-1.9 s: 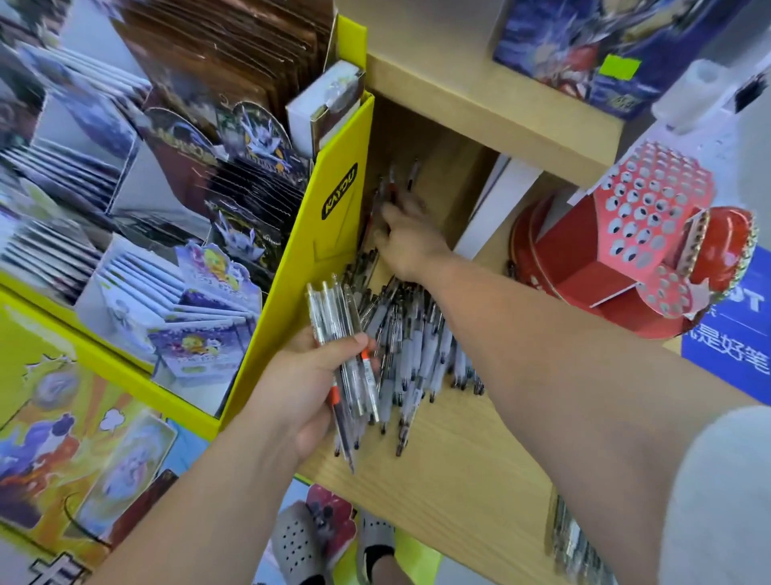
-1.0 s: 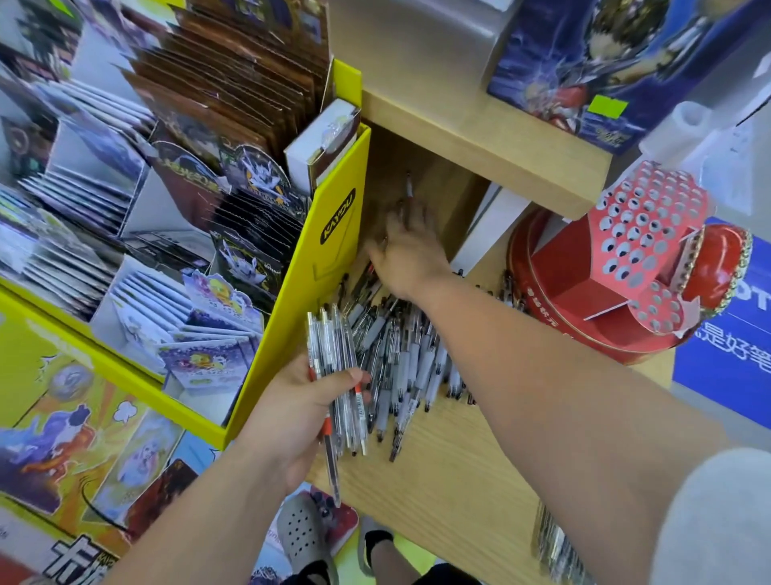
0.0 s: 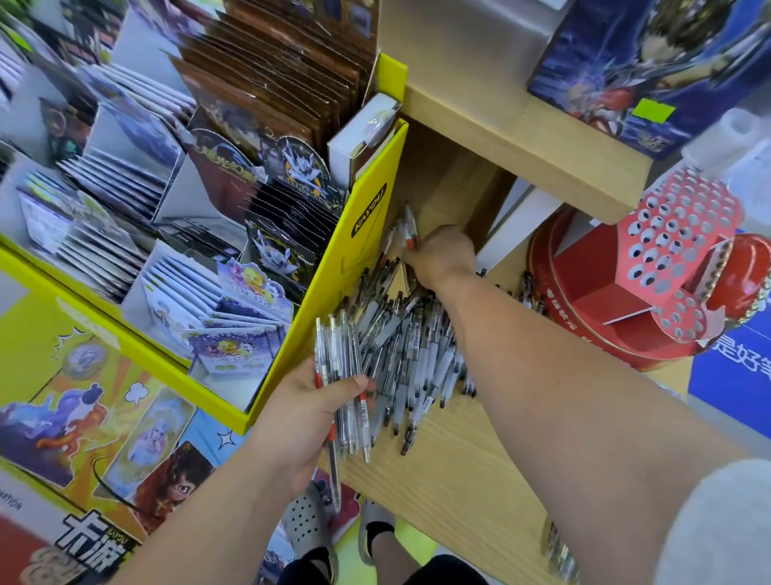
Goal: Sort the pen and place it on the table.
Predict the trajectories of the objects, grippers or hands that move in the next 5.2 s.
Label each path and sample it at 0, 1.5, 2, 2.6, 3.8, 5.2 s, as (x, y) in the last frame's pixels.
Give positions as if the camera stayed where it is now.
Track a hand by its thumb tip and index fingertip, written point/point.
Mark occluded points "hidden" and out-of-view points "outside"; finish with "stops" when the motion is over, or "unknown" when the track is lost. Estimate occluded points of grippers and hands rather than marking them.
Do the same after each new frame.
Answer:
large bunch of clear pens with red labels: (343, 386) (351, 376) (355, 372) (353, 375) (382, 374) (385, 352)
small bunch of clear pens with red labels: (406, 232) (395, 248) (399, 241) (414, 236) (463, 320) hidden
left hand: (364, 378)/(361, 359) (374, 365)/(369, 348) (376, 359)/(367, 342) (375, 362)/(367, 345) (408, 363)/(400, 347) (416, 331)/(400, 324)
right hand: (398, 247)/(425, 262) (390, 278)/(416, 274) (396, 269)/(406, 269) (404, 248)/(409, 253) (456, 321)/(452, 336) (446, 280)/(437, 298)

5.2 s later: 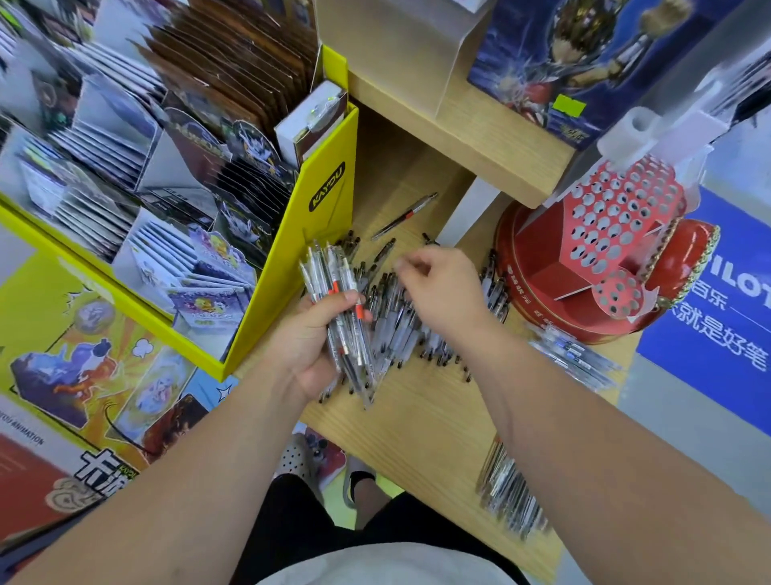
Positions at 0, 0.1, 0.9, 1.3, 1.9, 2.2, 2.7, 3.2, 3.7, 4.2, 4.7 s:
large bunch of clear pens with red labels: (339, 316) (333, 323) (304, 353) (336, 381) (449, 452) (479, 420) (494, 423) (489, 419) (489, 415) (488, 418) (489, 424)
single clear pen with red label: (406, 216) (406, 216) (380, 199) (480, 325) (598, 513) (599, 485) (596, 479) (588, 475) hidden hidden hidden
left hand: (364, 298)/(357, 292) (355, 307)/(349, 297) (327, 342)/(325, 333) (364, 369)/(349, 352) (505, 469)/(451, 416) (493, 433)/(467, 395) (515, 437)/(479, 399) (513, 431)/(469, 376) (506, 420)/(469, 378) (515, 422)/(472, 375) (496, 409)/(466, 423)
right hand: (397, 255)/(391, 271) (397, 236)/(398, 259) (370, 211)/(385, 231) (470, 357)/(480, 382) (574, 540)/(580, 541) (569, 505)/(575, 507) (544, 495)/(577, 448) (544, 483)/(585, 431) (540, 483)/(579, 432) (545, 489)/(579, 425) (541, 487)/(573, 421)

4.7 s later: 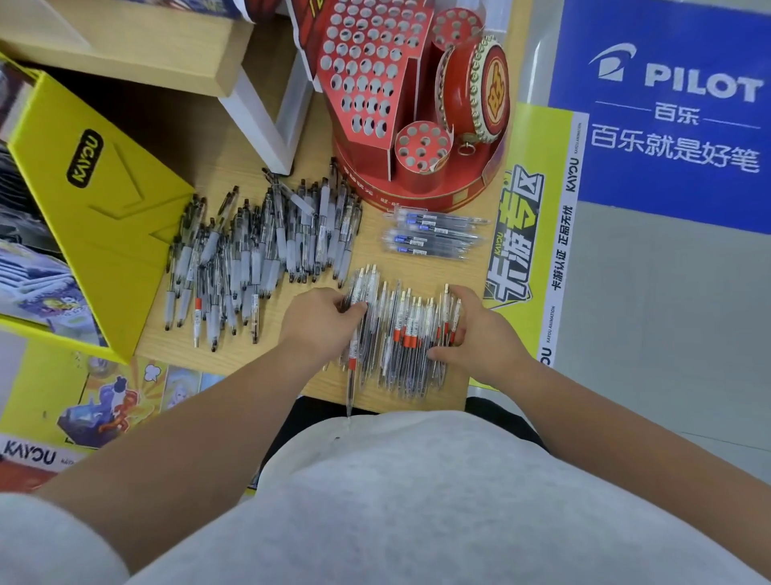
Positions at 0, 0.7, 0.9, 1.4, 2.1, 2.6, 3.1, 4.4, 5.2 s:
left hand: (362, 298)/(343, 320) (369, 293)/(337, 296) (375, 300)/(339, 290) (385, 325)/(345, 290) (363, 322)/(340, 289) (363, 307)/(343, 292) (359, 305)/(341, 290) (381, 355)/(374, 368) (374, 324)/(341, 302)
right hand: (428, 351)/(452, 285) (430, 335)/(455, 290) (431, 335)/(454, 293) (440, 341)/(468, 294) (448, 328)/(472, 305) (446, 332)/(472, 307) (455, 328)/(481, 307) (447, 331)/(468, 319) (448, 336)/(473, 321)

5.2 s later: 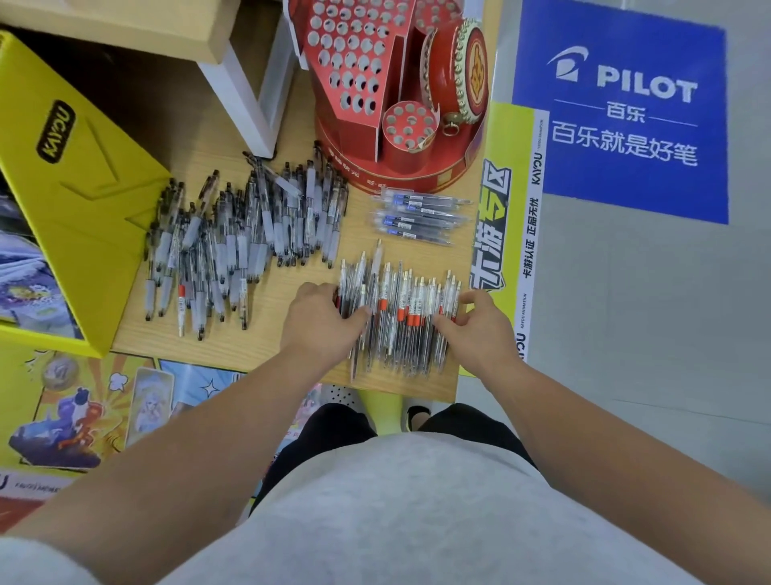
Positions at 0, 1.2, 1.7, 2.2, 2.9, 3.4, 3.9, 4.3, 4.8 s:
large bunch of clear pens with red labels: (360, 299) (354, 317) stops
single clear pen with red label: (182, 302) (182, 285) (165, 250) (291, 265) (362, 282) hidden hidden hidden hidden
pile of black pens with grey grips: (243, 235) (243, 233) (238, 235) (238, 234) (238, 234) (257, 222) (244, 230) (229, 225) (234, 224)
left hand: (365, 303)/(330, 285) (178, 301)/(175, 291) (164, 275)/(160, 262) (286, 298)/(281, 287) (375, 314)/(365, 300) (244, 279)/(175, 248) (226, 299)/(168, 255) (257, 307)/(190, 251) (227, 297)/(172, 249)
right hand: (438, 311)/(461, 297) (278, 243)/(306, 192) (250, 240)/(277, 190) (352, 229)/(356, 222) (419, 280)/(423, 277) (312, 229)/(338, 202) (270, 246)/(294, 197) (253, 243)/(280, 178) (276, 231)/(292, 183)

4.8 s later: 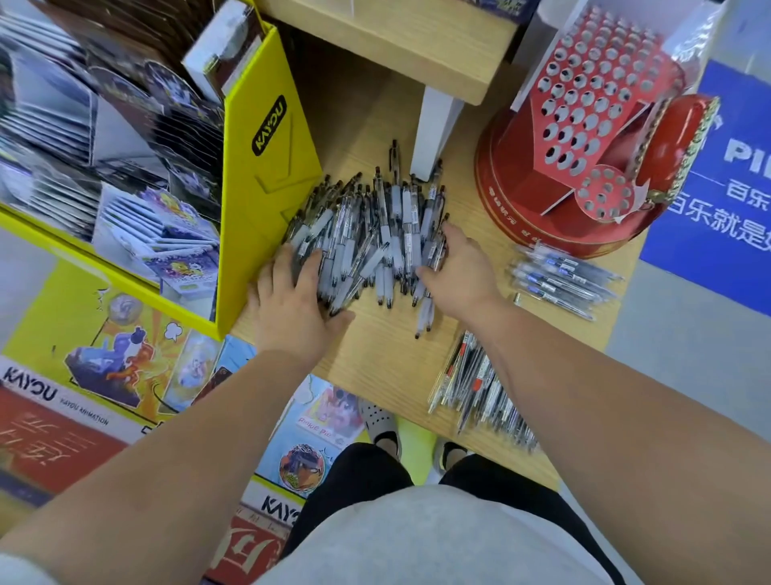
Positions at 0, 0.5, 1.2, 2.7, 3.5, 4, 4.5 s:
pile of black pens with grey grips: (367, 239) (371, 238) (365, 241) (399, 247) stops
bunch of clear blue pens: (563, 280) (563, 280) (540, 279) (533, 281) (534, 280) (552, 280) (534, 291)
left hand: (349, 314)/(312, 253) (355, 317)/(315, 253) (464, 305)/(428, 262) (580, 294)/(556, 297) (585, 292)/(556, 287) (603, 267)/(598, 282) (550, 313)/(567, 322)
right hand: (421, 263)/(448, 217) (425, 273)/(456, 230) (569, 297)/(575, 281) (607, 277)/(607, 276) (601, 282)/(607, 287) (630, 289)/(622, 290) (601, 280)/(608, 271)

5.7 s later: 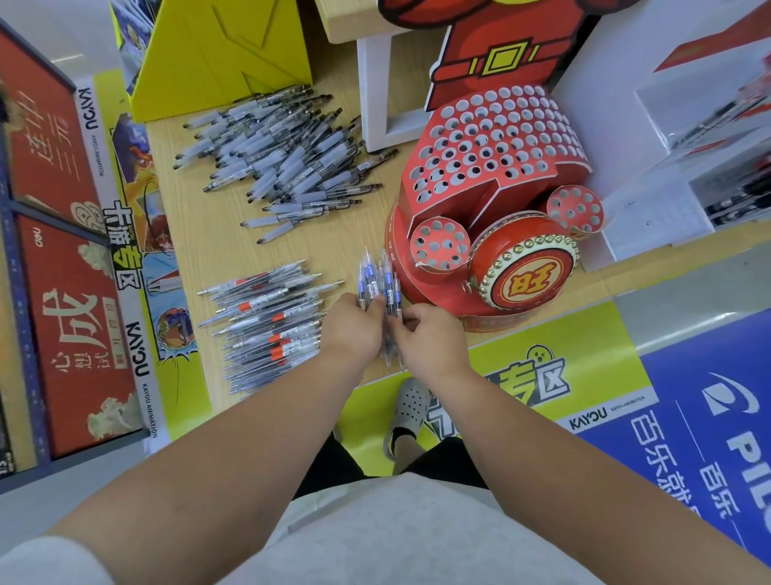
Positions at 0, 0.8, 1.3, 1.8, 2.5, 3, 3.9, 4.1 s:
bunch of clear blue pens: (379, 299) (378, 305) (373, 304) (370, 307) (321, 301) (300, 298) (323, 295) (368, 288)
few clear blue pens: hidden hidden hidden hidden (388, 290) (370, 298) (379, 292) (414, 297)
left hand: (377, 289)/(371, 317) (382, 310)/(382, 322) (385, 312)/(388, 311) (384, 314)/(390, 306) (334, 303)/(335, 287) (312, 306)/(315, 288) (346, 325)/(350, 303) (390, 324)/(405, 304)
right hand: (388, 315)/(397, 336) (393, 319)/(383, 317) (387, 316)/(380, 316) (387, 322)/(391, 298) (395, 328)/(399, 302) (370, 324)/(385, 322) (373, 311)/(371, 334) (404, 318)/(389, 336)

